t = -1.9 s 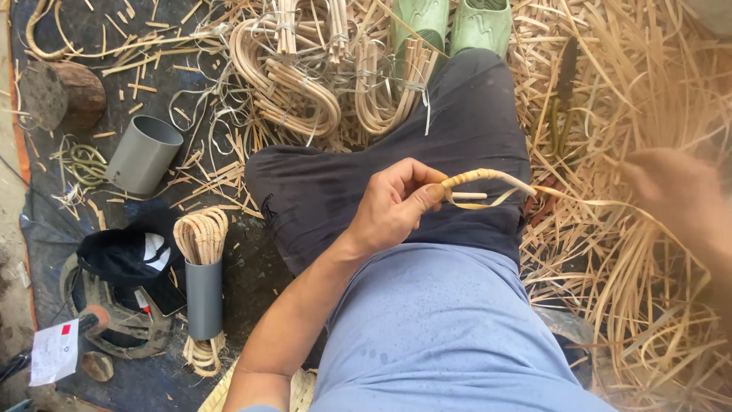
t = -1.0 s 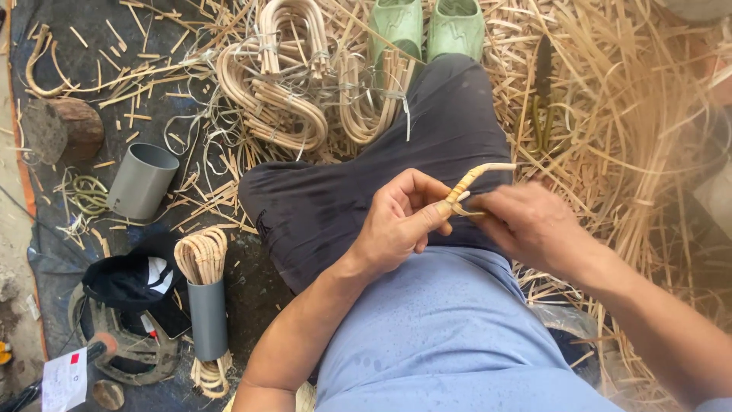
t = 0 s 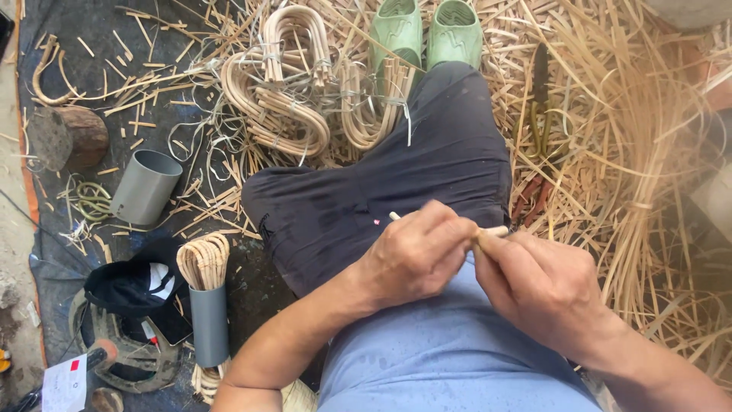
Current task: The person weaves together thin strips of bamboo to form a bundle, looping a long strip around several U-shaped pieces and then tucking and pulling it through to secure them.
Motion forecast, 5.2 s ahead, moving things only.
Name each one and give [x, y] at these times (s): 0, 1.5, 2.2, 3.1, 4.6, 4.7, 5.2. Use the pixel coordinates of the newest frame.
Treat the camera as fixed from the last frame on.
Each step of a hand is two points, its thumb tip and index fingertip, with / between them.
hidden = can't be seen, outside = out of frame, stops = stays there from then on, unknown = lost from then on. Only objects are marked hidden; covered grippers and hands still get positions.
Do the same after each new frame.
U-shaped bamboo cane: [471, 233] [381, 160] [360, 171] [318, 163] [337, 181] [337, 181] [317, 194]
long thin bamboo strip: [476, 236] [394, 167] [369, 177] [361, 173] [342, 151] [329, 149] [335, 207]
left hand: [461, 243]/[470, 229] [366, 169]/[375, 159] [353, 176]/[357, 166] [315, 180]/[317, 168] [329, 189]/[335, 179] [330, 189]/[338, 183] [314, 197]/[317, 194]
right hand: [480, 253]/[483, 239] [408, 167]/[410, 170] [385, 198]/[376, 186] [396, 175]/[395, 181] [349, 135]/[357, 139] [327, 122]/[331, 121] [371, 235]/[349, 219]

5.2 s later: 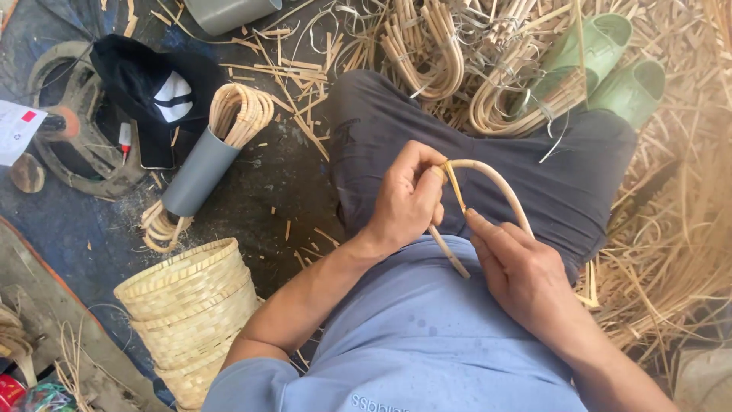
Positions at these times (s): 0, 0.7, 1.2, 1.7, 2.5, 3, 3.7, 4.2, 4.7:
U-shaped bamboo cane: [446, 166] [439, 151] [466, 169] [437, 165] [445, 171] [443, 166] [443, 173] stops
long thin bamboo strip: [457, 192] [456, 179] [476, 136] [444, 202] [451, 196] [453, 198] [450, 208] [464, 141] [448, 208]
left hand: [442, 167]/[446, 166] [430, 157]/[435, 147] [454, 169]/[463, 167] [432, 163]/[439, 158] [435, 166]/[440, 160] [435, 163]/[444, 158] [434, 167]/[441, 169] [443, 172]/[448, 170] [438, 169]/[443, 166]
right hand: [472, 244]/[466, 215] [466, 200]/[459, 205] [485, 115]/[484, 127] [458, 252]/[452, 230] [464, 228]/[462, 212] [457, 219]/[448, 217] [462, 252]/[455, 235] [471, 135]/[474, 129] [454, 255]/[449, 234]

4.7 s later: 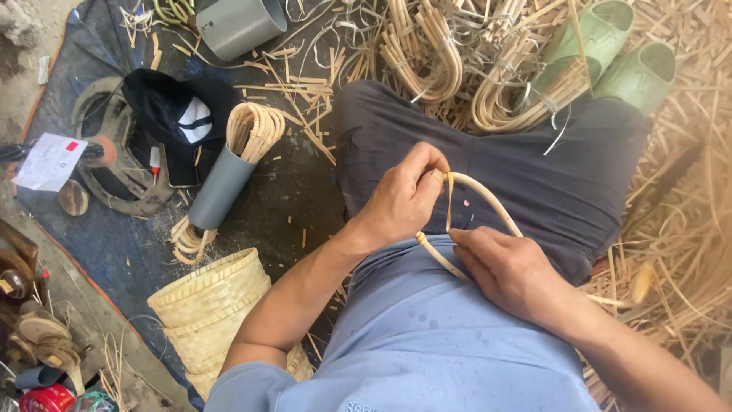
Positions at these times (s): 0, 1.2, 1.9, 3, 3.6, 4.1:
U-shaped bamboo cane: [441, 177] [451, 178] [435, 155] [512, 205] [467, 168] [477, 188]
long thin bamboo strip: [450, 208] [478, 166] [456, 186] [509, 212] [491, 189] [505, 170]
left hand: [437, 170]/[443, 167] [448, 174]/[458, 173] [440, 157]/[446, 142] [501, 207]/[513, 195] [478, 165]/[488, 158] [486, 183]/[494, 183]
right hand: [458, 256]/[452, 235] [483, 170]/[485, 167] [463, 223]/[470, 212] [511, 222]/[499, 214] [496, 215]/[492, 208] [516, 165]/[514, 158]

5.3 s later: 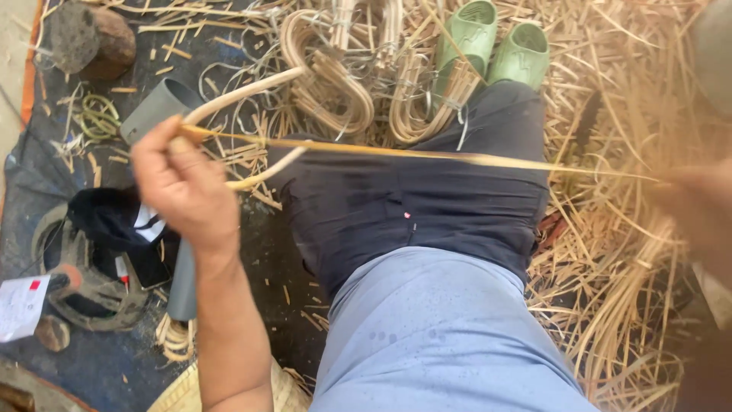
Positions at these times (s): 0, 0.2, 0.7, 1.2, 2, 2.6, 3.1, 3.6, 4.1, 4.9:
U-shaped bamboo cane: [183, 128] [176, 137] [397, 178] [389, 185] [404, 202] [400, 196] [399, 207] [391, 190] [383, 189] [397, 190]
long thin bamboo strip: [412, 154] [441, 133] [424, 195] [430, 191] [432, 167] [432, 204] [431, 193] [432, 180] [426, 183] [426, 195]
left hand: [178, 137]/[181, 126] [182, 143]/[186, 133] [401, 170]/[408, 159] [398, 173]/[407, 163] [421, 188]/[424, 180] [413, 186]/[420, 182] [421, 192]/[422, 186] [407, 178]/[407, 164] [398, 180]/[399, 167] [412, 189]/[401, 165]
right hand: [583, 206]/[587, 188] [598, 214]/[615, 179] [438, 215]/[434, 195] [434, 207]/[428, 207] [444, 159]/[441, 150] [446, 223]/[441, 217] [456, 197]/[445, 185] [447, 198]/[446, 187] [442, 202]/[436, 188] [437, 213]/[426, 204]

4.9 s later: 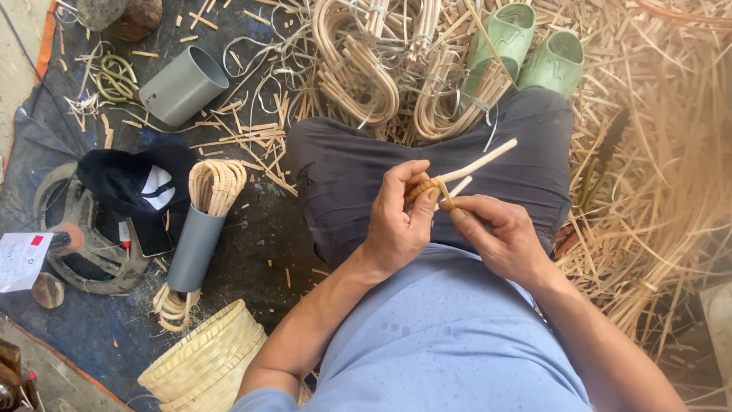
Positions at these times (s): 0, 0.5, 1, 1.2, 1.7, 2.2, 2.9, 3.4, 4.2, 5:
U-shaped bamboo cane: [419, 190] [428, 207] [437, 218] [437, 220] [439, 224] [436, 224] [409, 210] [398, 226] [398, 227] [393, 238]
long thin bamboo strip: [447, 198] [458, 211] [457, 221] [457, 221] [459, 224] [455, 229] [445, 219] [439, 212] [441, 230] [430, 228]
left hand: [434, 190]/[425, 166] [443, 209]/[435, 189] [446, 225]/[439, 206] [446, 226]/[438, 208] [446, 229]/[437, 215] [443, 230]/[439, 213] [429, 204]/[431, 194] [412, 200]/[418, 200] [419, 203]/[425, 198] [418, 210]/[422, 207]
right hand: [456, 217]/[444, 206] [468, 229]/[453, 203] [467, 232]/[450, 215] [464, 231]/[450, 217] [466, 237]/[453, 222] [465, 240]/[449, 222] [461, 238]/[445, 226] [448, 218]/[445, 229] [459, 257]/[454, 236] [456, 265]/[443, 243]

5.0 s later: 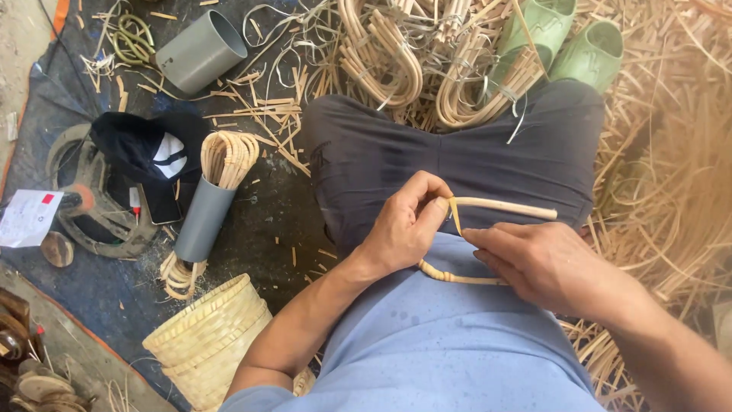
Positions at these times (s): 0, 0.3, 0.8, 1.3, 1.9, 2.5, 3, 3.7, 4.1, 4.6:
U-shaped bamboo cane: [416, 227] [426, 232] [428, 214] [434, 227] [457, 197] [432, 192] [436, 196] [441, 200] [436, 194] [432, 202]
long thin bamboo strip: [457, 220] [477, 188] [470, 225] [489, 164] [511, 195] [512, 238] [495, 201] [516, 231] [491, 208] [487, 207]
left hand: [447, 200]/[451, 197] [455, 208]/[461, 204] [460, 187]/[468, 182] [464, 205]/[469, 202] [488, 204]/[498, 186] [477, 203]/[494, 191] [478, 205]/[485, 191] [481, 217]/[489, 209] [477, 205]/[482, 198] [477, 207]/[469, 204]
right hand: [482, 262]/[469, 237] [485, 191]/[477, 179] [487, 276]/[482, 247] [494, 157]/[495, 141] [538, 184]/[530, 162] [528, 270]/[517, 218] [499, 213]/[490, 203] [544, 216]/[525, 205] [492, 219]/[482, 211] [496, 215]/[485, 208]

